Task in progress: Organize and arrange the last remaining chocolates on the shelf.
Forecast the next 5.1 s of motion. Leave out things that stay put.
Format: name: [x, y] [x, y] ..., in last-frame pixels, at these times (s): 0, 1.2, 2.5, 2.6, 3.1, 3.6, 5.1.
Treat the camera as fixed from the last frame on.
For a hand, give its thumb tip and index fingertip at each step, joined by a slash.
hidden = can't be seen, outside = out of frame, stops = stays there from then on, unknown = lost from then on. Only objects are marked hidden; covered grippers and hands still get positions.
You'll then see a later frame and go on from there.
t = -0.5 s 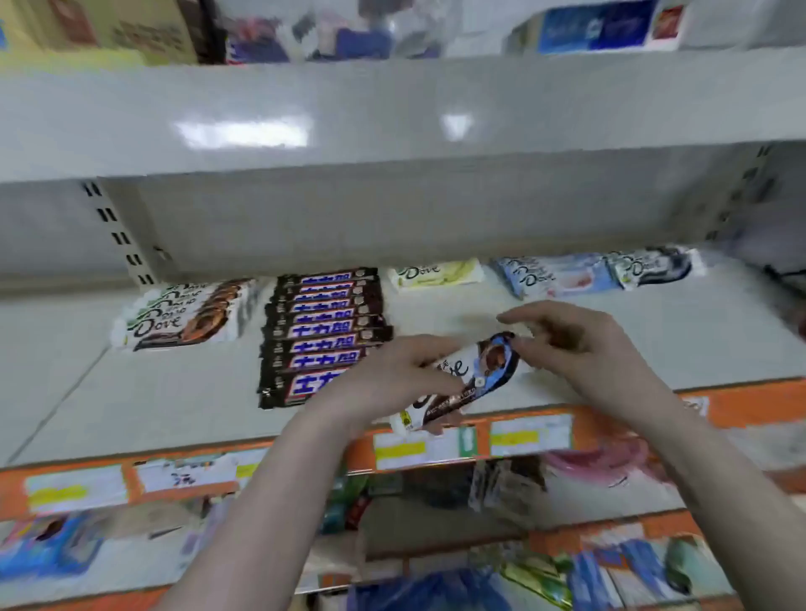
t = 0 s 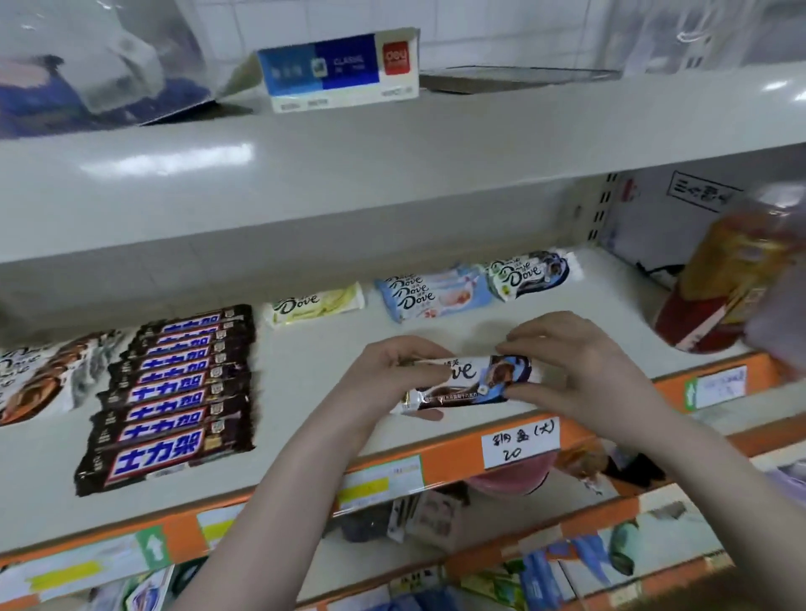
white, brown and blue Dove chocolate bar: [469, 382] [543, 281] [534, 289] [533, 288] [538, 291] [564, 283] [559, 282]
left hand: [448, 374]/[455, 361] [526, 301]/[521, 278] [527, 287]/[509, 261] [519, 275]/[500, 256] [513, 274]/[493, 266] [466, 288]/[446, 266] [404, 298]/[379, 273]
right hand: [504, 397]/[499, 352] [578, 274]/[564, 259] [544, 265]/[533, 258] [543, 261]/[535, 256] [545, 258]/[538, 262] [518, 277]/[512, 275] [433, 294]/[439, 275]

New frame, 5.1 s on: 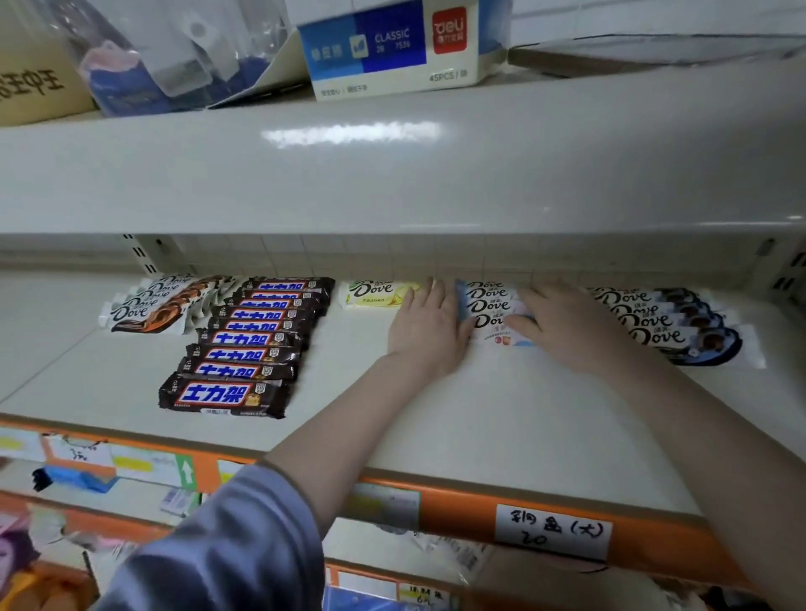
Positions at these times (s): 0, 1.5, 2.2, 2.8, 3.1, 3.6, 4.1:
left hand: [470, 313]/[452, 279] [254, 316]/[257, 286] [266, 301]/[273, 277] [271, 293]/[276, 277] [241, 291]/[252, 268] [214, 346]/[232, 306] [230, 326]/[240, 290]
right hand: [506, 317]/[522, 295] [261, 324]/[287, 289] [277, 305]/[300, 282] [275, 290]/[301, 288] [256, 308]/[284, 281] [226, 358]/[280, 310] [262, 323]/[301, 293]

